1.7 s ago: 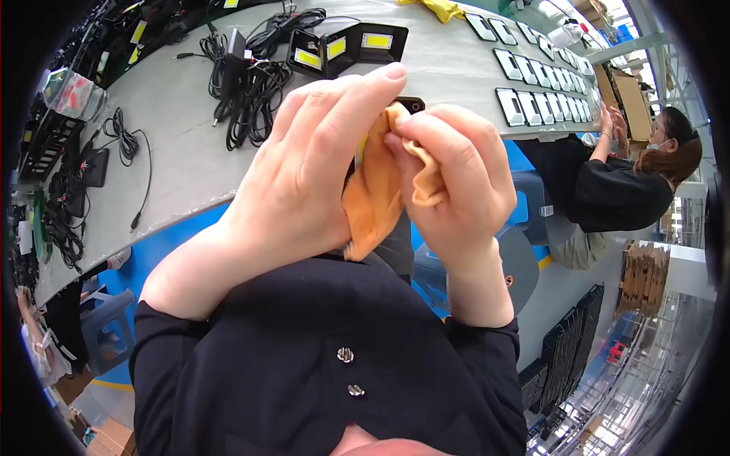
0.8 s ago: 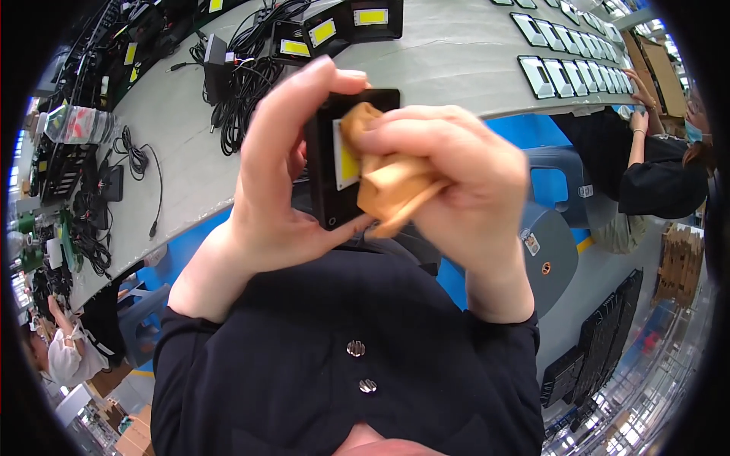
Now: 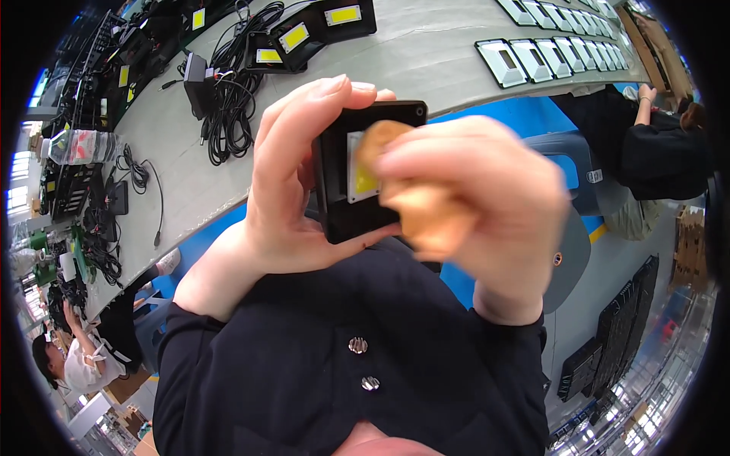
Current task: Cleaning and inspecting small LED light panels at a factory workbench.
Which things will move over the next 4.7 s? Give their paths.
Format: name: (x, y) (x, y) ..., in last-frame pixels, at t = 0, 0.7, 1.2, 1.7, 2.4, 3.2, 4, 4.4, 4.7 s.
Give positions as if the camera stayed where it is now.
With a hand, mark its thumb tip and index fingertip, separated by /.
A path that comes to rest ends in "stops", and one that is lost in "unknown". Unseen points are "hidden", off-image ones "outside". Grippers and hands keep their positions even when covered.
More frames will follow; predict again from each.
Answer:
orange cleaning cloth: (422, 205) (407, 233) (399, 224) (398, 218) (359, 197) (382, 236) (342, 284) (334, 268) (344, 237)
black LED light with cable: (363, 169) (350, 190) (348, 189) (330, 174) (316, 164) (295, 179) (274, 222) (272, 216) (269, 216)
left hand: (394, 223)/(334, 77) (382, 240)/(293, 111) (383, 241)/(307, 135) (367, 236)/(258, 86) (340, 190)/(247, 148) (345, 208)/(181, 137) (324, 234)/(196, 223) (317, 244)/(188, 226) (334, 234)/(162, 217)
right hand: (392, 211)/(396, 166) (340, 190)/(334, 167) (331, 186)/(329, 175) (335, 187)/(331, 144) (315, 189)/(335, 144) (336, 211)/(324, 155) (305, 248)/(274, 199) (303, 239)/(276, 192) (295, 215)/(299, 175)

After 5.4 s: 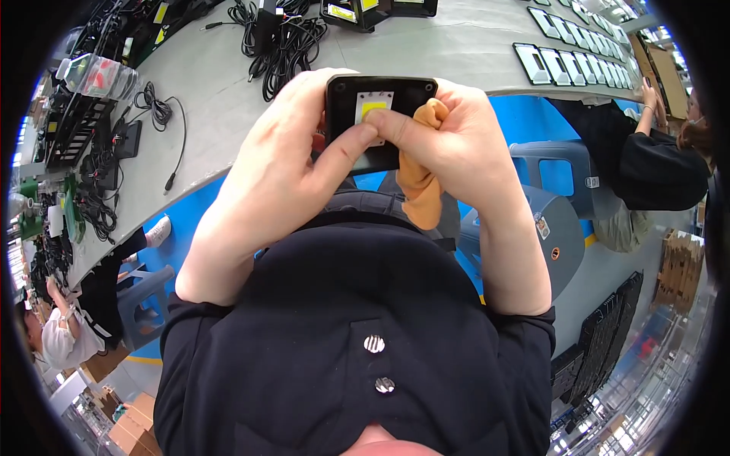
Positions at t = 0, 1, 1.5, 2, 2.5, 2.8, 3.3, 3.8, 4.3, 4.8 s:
orange cleaning cloth: (420, 182) (447, 138) (480, 187) (493, 132) (508, 180) (544, 171) (550, 149) (518, 53) (509, 45) (500, 136)
black LED light with cable: (376, 120) (365, 83) (503, 55) (583, 70) (572, 86) (591, 110) (542, 68) (406, 47) (403, 43) (428, 62)
square reflector cover with black rim: (533, 64) (533, 64) (533, 64) (533, 64) (533, 64) (535, 64) (443, 60) (404, 68) hidden hidden
left hand: (361, 129)/(359, 85) (346, 88)/(365, 65) (390, 38)/(434, 38) (474, 63)/(484, 67) (518, 57)/(516, 73) (531, 86)/(516, 27) (428, 86)/(426, 17) (417, 97)/(391, 16) (421, 95)/(404, 30) (432, 95)/(420, 57)
right hand: (372, 119)/(388, 126) (391, 103)/(423, 74) (472, 123)/(467, 92) (474, 125)/(494, 114) (512, 126)/(511, 105) (567, 135)/(567, 132) (549, 96)/(553, 74) (456, 67)/(445, 50) (446, 65)/(444, 57) (472, 93)/(487, 59)

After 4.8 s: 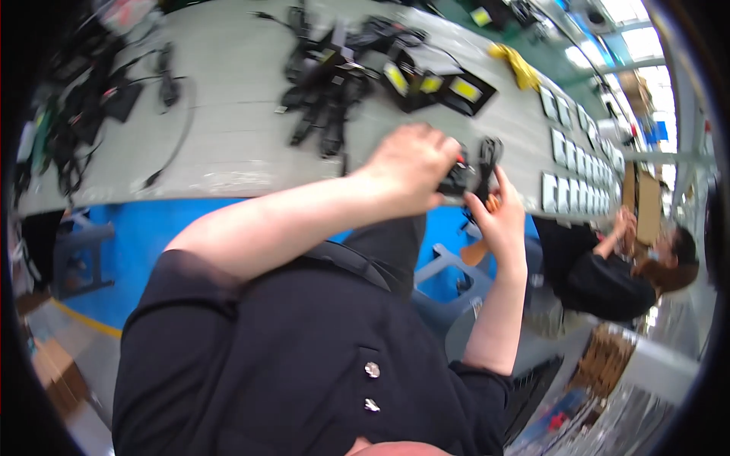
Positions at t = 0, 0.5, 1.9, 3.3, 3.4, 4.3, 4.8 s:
orange cleaning cloth: (477, 242) (311, 243) (487, 259) (389, 205) (380, 227) (454, 259) (529, 335)
black LED light with cable: (454, 173) (184, 160) hidden (105, 165) stops
black LED light with cable: (328, 55) (328, 55) hidden (421, 148) (409, 163) (457, 211) (495, 262)
left hand: (437, 192)/(444, 155) (194, 196)/(164, 138) unknown
right hand: (469, 197)/(495, 169) (274, 198)/(272, 130) (518, 245)/(525, 223) (383, 205)/(395, 179) (368, 219)/(377, 199) (461, 233)/(484, 225) (568, 330)/(573, 324)

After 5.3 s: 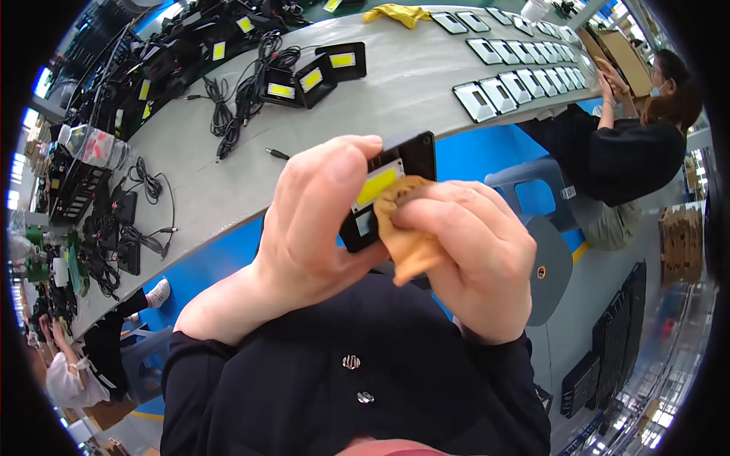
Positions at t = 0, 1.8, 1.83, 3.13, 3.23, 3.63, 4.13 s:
orange cleaning cloth: (408, 234) (521, 212) (521, 210) (323, 183) (321, 185) (324, 193) (387, 233)
black LED light with cable: (382, 188) (519, 159) (521, 155) (293, 151) (291, 151) (293, 152) (271, 171)
square reflector cover with black rim: (474, 101) (482, 99) (479, 99) (270, 163) (268, 162) hidden hidden
left hand: (399, 221)/(362, 149) (500, 127)/(466, 65) (494, 125)/(465, 65) (305, 184)/(253, 119) (304, 183)/(252, 119) (303, 177)/(277, 129) (275, 195)/(257, 154)
right hand: (405, 244)/(414, 208) (539, 172)/(534, 192) (538, 170)/(534, 191) (300, 132)/(315, 156) (297, 134)/(314, 155) (298, 141)/(317, 155) (352, 213)/(357, 188)

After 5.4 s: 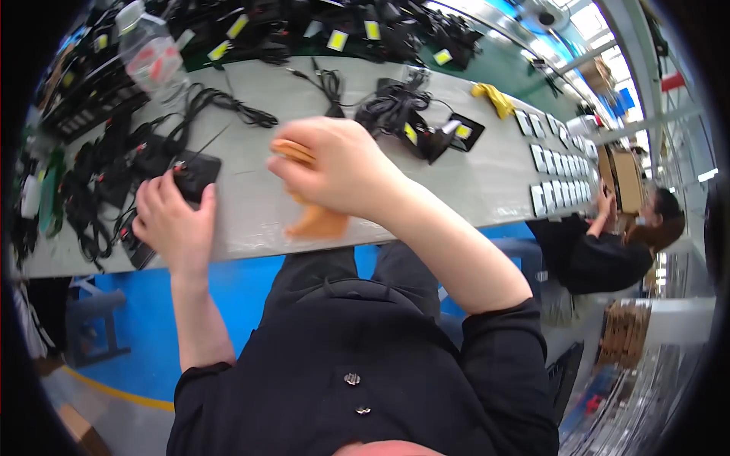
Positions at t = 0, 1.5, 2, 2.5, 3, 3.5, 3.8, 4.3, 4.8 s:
orange cleaning cloth: (314, 211) (467, 229) (452, 187) (473, 172) (505, 145) (529, 220) (514, 234) (447, 227) (458, 207)
black LED light with cable: (463, 132) (463, 132) (471, 129) (481, 125) (489, 121) (507, 189) (469, 242) (394, 216) (365, 211)
black LED light with cable: (437, 144) (464, 178) (471, 189) (479, 203) stops
black LED light with cable: (413, 132) (413, 132) (399, 183) (393, 198) (384, 210) (406, 123) (468, 56) hidden hidden
left hand: (206, 189)/(170, 170) (366, 95)/(369, 85) (390, 209)/(407, 179) (391, 222)/(394, 192) (380, 242)/(402, 195) (444, 89)/(422, 118) (479, 72)/(438, 77) (400, 218)/(367, 196) (322, 178)/(376, 182)
right hand: (289, 163)/(293, 144) (460, 193)/(463, 162) (437, 139)/(439, 128) (466, 133)/(459, 114) (493, 96)/(494, 96) (506, 160)/(513, 158) (481, 188)/(476, 194) (407, 149)/(394, 165) (489, 137)/(476, 123)

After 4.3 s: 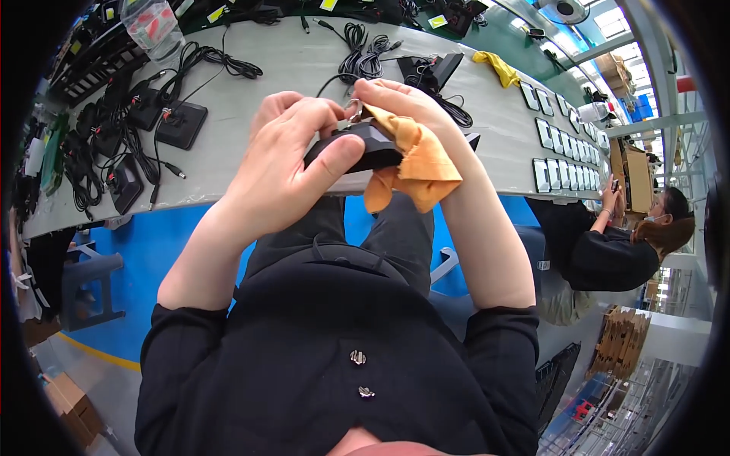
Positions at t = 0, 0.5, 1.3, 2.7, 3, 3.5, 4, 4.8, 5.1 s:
orange cleaning cloth: (420, 165) (435, 147) (425, 151) (360, 190) (405, 268) (388, 227) (443, 201) (495, 294) (519, 330)
black LED light with cable: (356, 148) (332, 148) (327, 131) (376, 128) (365, 147) (371, 160) hidden (457, 225) (508, 297)
left hand: (359, 146)/(331, 130) (286, 112)/(347, 120) (280, 108)/(346, 110) (290, 114)/(373, 111) (296, 118)/(367, 118) (333, 132)/(374, 123) unknown
right hand: (370, 77)/(361, 98) (466, 68)/(454, 58) (446, 150)/(456, 127) (380, 194)/(379, 160) (400, 268)/(404, 231) (392, 221)/(391, 187) (431, 180)/(433, 156) (492, 272)/(501, 215) (525, 300)/(528, 293)

